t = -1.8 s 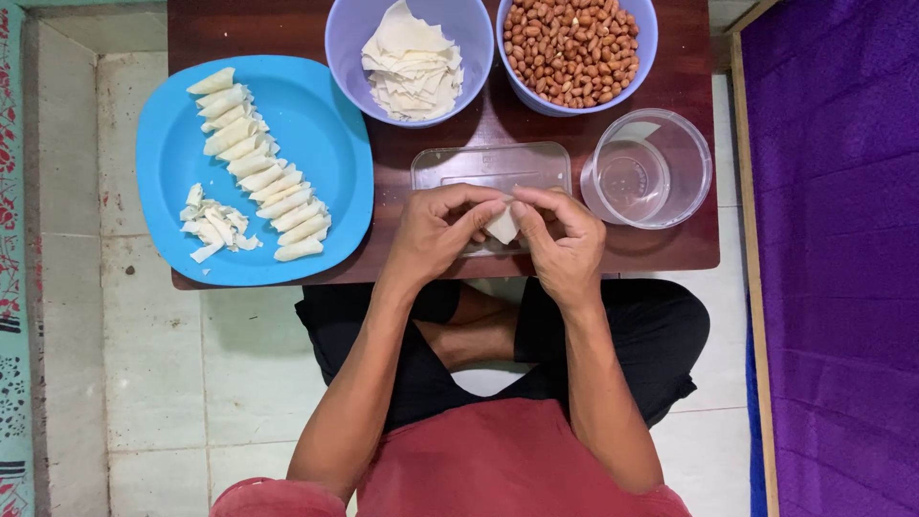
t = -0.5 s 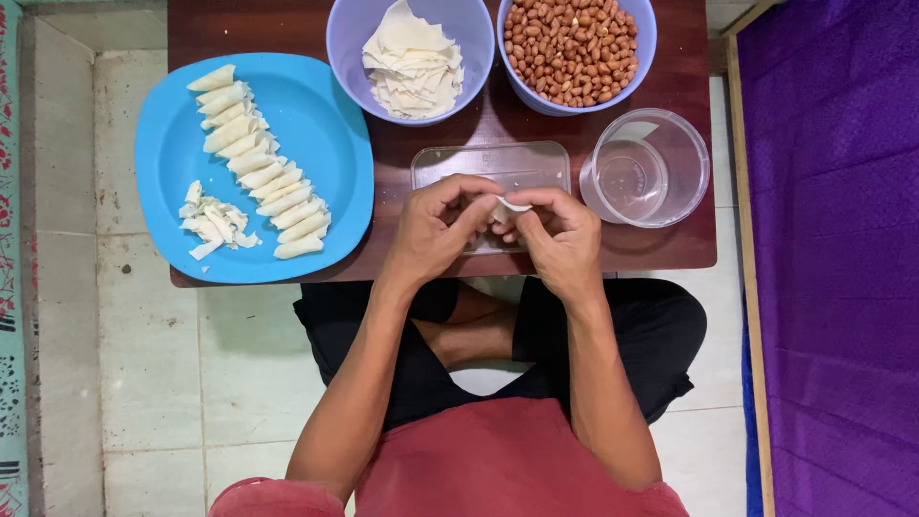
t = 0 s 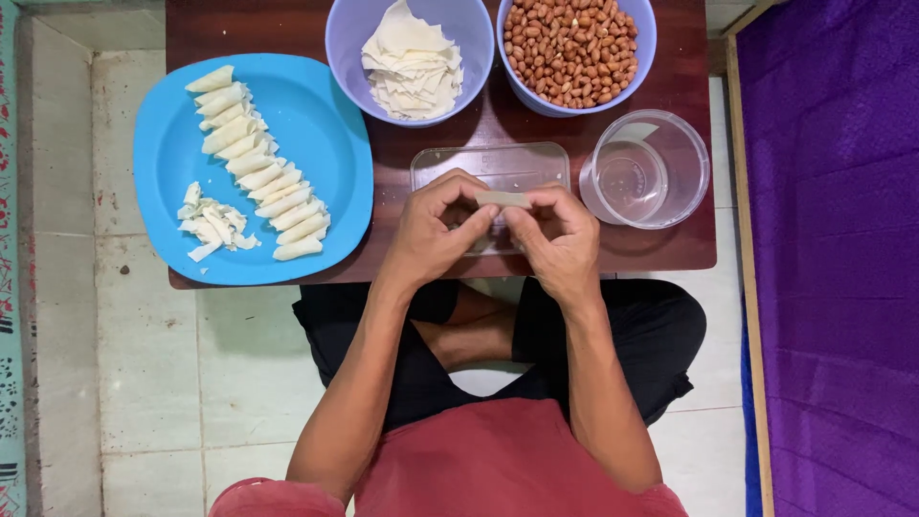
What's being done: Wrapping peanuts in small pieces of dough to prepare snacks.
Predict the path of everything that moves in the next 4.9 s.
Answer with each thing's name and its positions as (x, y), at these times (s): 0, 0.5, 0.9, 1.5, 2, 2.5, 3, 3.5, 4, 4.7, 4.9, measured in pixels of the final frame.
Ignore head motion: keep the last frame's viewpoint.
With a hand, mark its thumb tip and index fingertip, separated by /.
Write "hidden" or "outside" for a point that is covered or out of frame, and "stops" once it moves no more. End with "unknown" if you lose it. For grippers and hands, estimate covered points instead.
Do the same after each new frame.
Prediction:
small square dough wrapper: (503, 200) (504, 200) (502, 200) (490, 219) (488, 225) (499, 224) (505, 205) (491, 208) (494, 216) (503, 206) (503, 206)
left hand: (495, 206)/(495, 197) (495, 200)/(496, 203) (485, 195)/(496, 189) (507, 210)/(501, 183) (493, 182)/(477, 213) (505, 194)/(490, 220) (489, 179)/(483, 214) (465, 174)/(474, 217) (481, 179)/(484, 220) (522, 57)/(536, 53) (538, 18)/(548, 4)
right hand: (518, 207)/(524, 198) (510, 208)/(514, 193) (518, 206)/(516, 198) (509, 209)/(515, 192) (500, 221)/(507, 181) (518, 207)/(520, 176) (535, 199)/(529, 187) (516, 215)/(507, 199) (505, 217)/(498, 207) (555, 64)/(547, 33) (568, 59)/(551, 55)

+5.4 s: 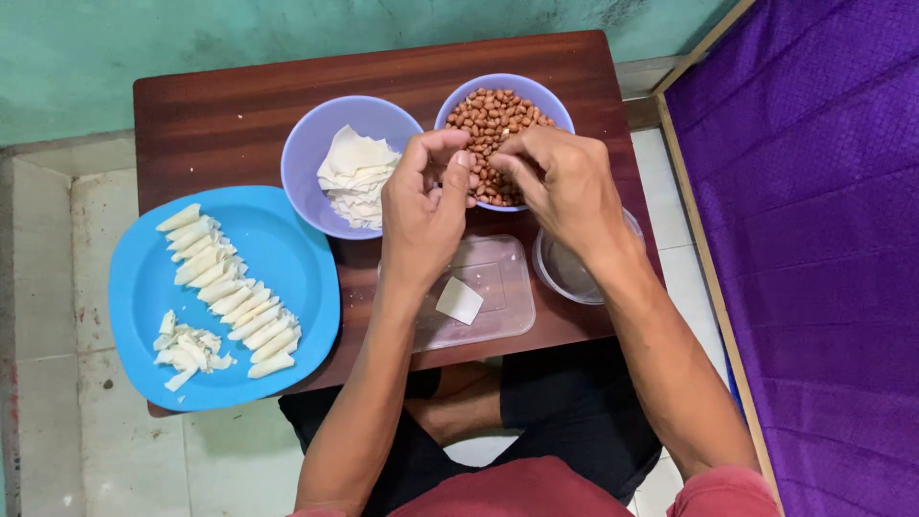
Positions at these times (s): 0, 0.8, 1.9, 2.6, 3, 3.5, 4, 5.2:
small square dough wrapper: (459, 300) (461, 308) (452, 302) (450, 302) (448, 300) (448, 295) (447, 294) (443, 313)
left hand: (460, 158)/(464, 139) (460, 323)/(460, 323) (454, 322)/(452, 320) (452, 319)/(451, 317) (451, 316)/(446, 313) (450, 313)/(446, 311) (450, 312)/(445, 310) (454, 321)/(444, 297)
right hand: (498, 159)/(493, 156) (469, 327)/(464, 325) (467, 325)/(455, 318) (462, 324)/(457, 321) (457, 317)/(457, 317) stops

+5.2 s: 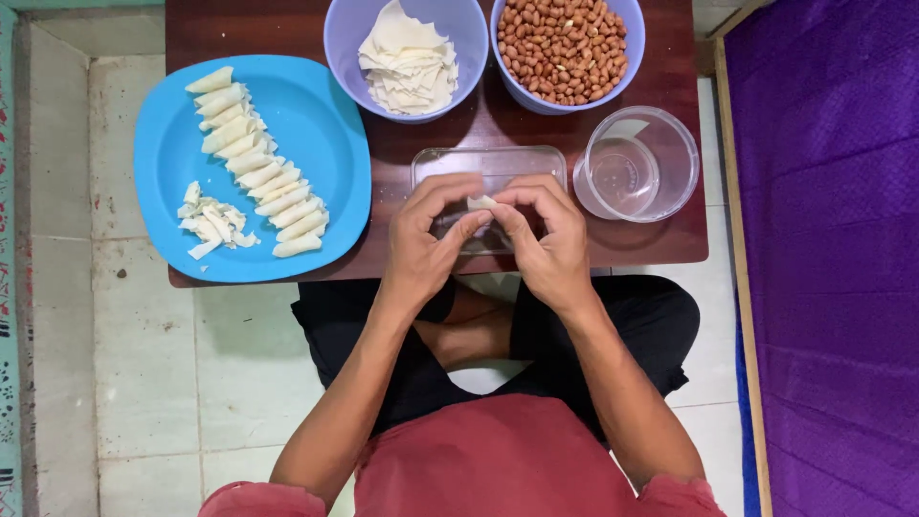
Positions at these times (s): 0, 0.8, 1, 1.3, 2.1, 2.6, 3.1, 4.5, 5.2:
small square dough wrapper: (481, 204) (486, 203) (486, 201) (486, 208) (486, 196) (491, 197) (491, 199) (488, 215) (488, 225)
left hand: (492, 213)/(485, 187) (494, 208)/(480, 205) (493, 209)/(481, 204) (498, 217)/(476, 200) (489, 198)/(490, 197) (496, 209)/(495, 202) (501, 206)/(487, 199) (481, 218)/(479, 208) (494, 234)/(497, 215)
right hand: (496, 203)/(496, 202) (497, 203)/(488, 210) (502, 203)/(496, 206) (496, 204)/(479, 215) (493, 210)/(491, 197) (501, 203)/(499, 203) (509, 204)/(494, 201) (496, 225)/(502, 195) (501, 228)/(502, 220)

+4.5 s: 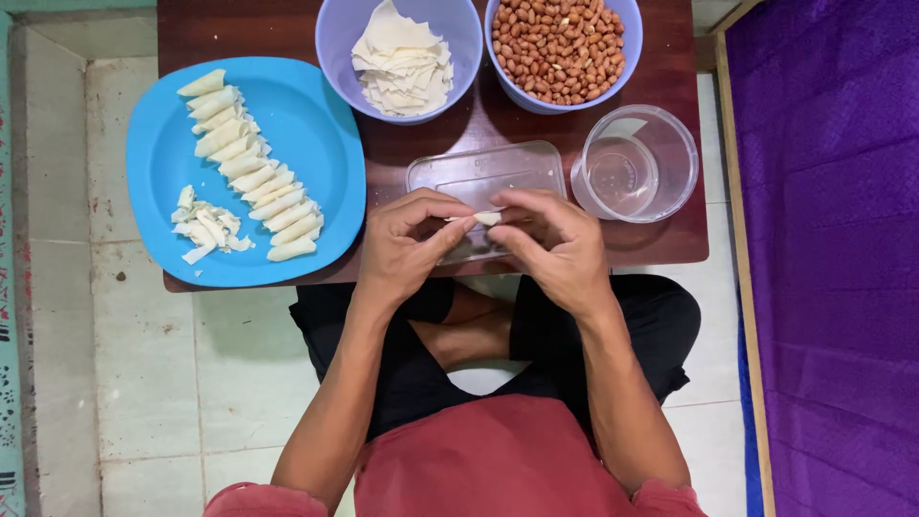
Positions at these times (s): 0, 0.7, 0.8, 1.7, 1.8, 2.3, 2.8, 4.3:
left hand: (477, 222)/(475, 212) (490, 238)/(493, 219) (492, 237)/(496, 223) (497, 235)/(503, 221) (493, 233)/(498, 221) (490, 235)/(495, 226) (491, 229)/(496, 211) (481, 224)/(486, 213)
right hand: (493, 229)/(499, 198) (498, 231)/(498, 224) (498, 232)/(499, 220) (505, 232)/(503, 224) (511, 230)/(509, 224) (499, 234)/(498, 222) (499, 229)/(505, 209) (496, 221)/(496, 214)

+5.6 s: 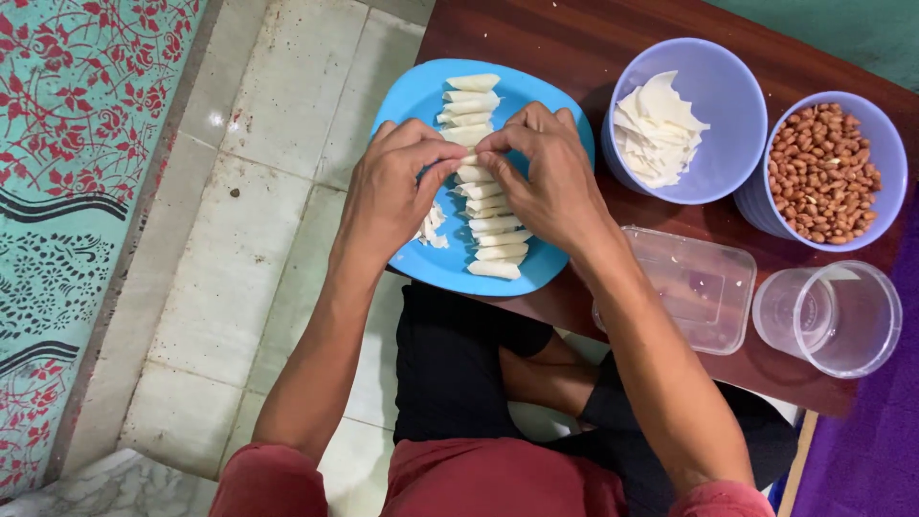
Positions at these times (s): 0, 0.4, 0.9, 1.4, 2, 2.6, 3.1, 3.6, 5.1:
thin pale dough wrapper: hidden hidden (690, 99) (702, 106) (686, 112) (736, 315) (729, 309) (710, 309) (725, 323)
left hand: (456, 158)/(464, 158) (453, 154)/(463, 152) (553, 163)/(566, 153) (689, 167)/(696, 151) (702, 134)/(683, 137) (788, 293)/(799, 290) (723, 296)/(718, 291) (703, 288)/(702, 275) (722, 298)/(714, 301)
right hand: (486, 155)/(482, 154) (488, 156)/(482, 154) (657, 192)/(651, 178) (670, 241)/(670, 226) (679, 242)/(678, 226) (720, 293)/(736, 264) (719, 309)/(728, 287) (703, 319)/(723, 303) (736, 294)/(727, 291)

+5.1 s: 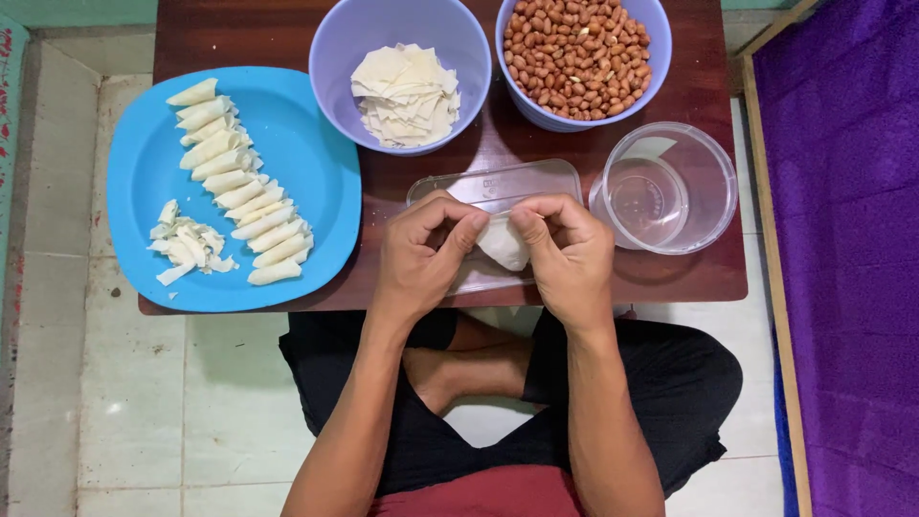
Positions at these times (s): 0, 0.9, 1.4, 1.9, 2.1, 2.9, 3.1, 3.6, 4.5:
thin pale dough wrapper: (501, 240) (501, 237) (486, 238) (508, 220) (518, 227) (524, 230) (522, 224) (530, 222) (505, 230)
left hand: (485, 215)/(488, 221) (513, 238)/(498, 226) (497, 233)/(481, 188) (477, 216)/(486, 208) (484, 224)/(489, 216) (483, 217)/(486, 220) (475, 214)/(483, 201) (481, 218)/(479, 198) (487, 221)/(490, 217)
right hand: (519, 206)/(516, 206) (519, 211)/(513, 204) (505, 220)/(503, 211) (523, 214)/(515, 212) (515, 218)/(510, 214) (511, 220)/(511, 215) (513, 219)/(509, 212) (523, 214)/(518, 212) (528, 209)/(517, 214)

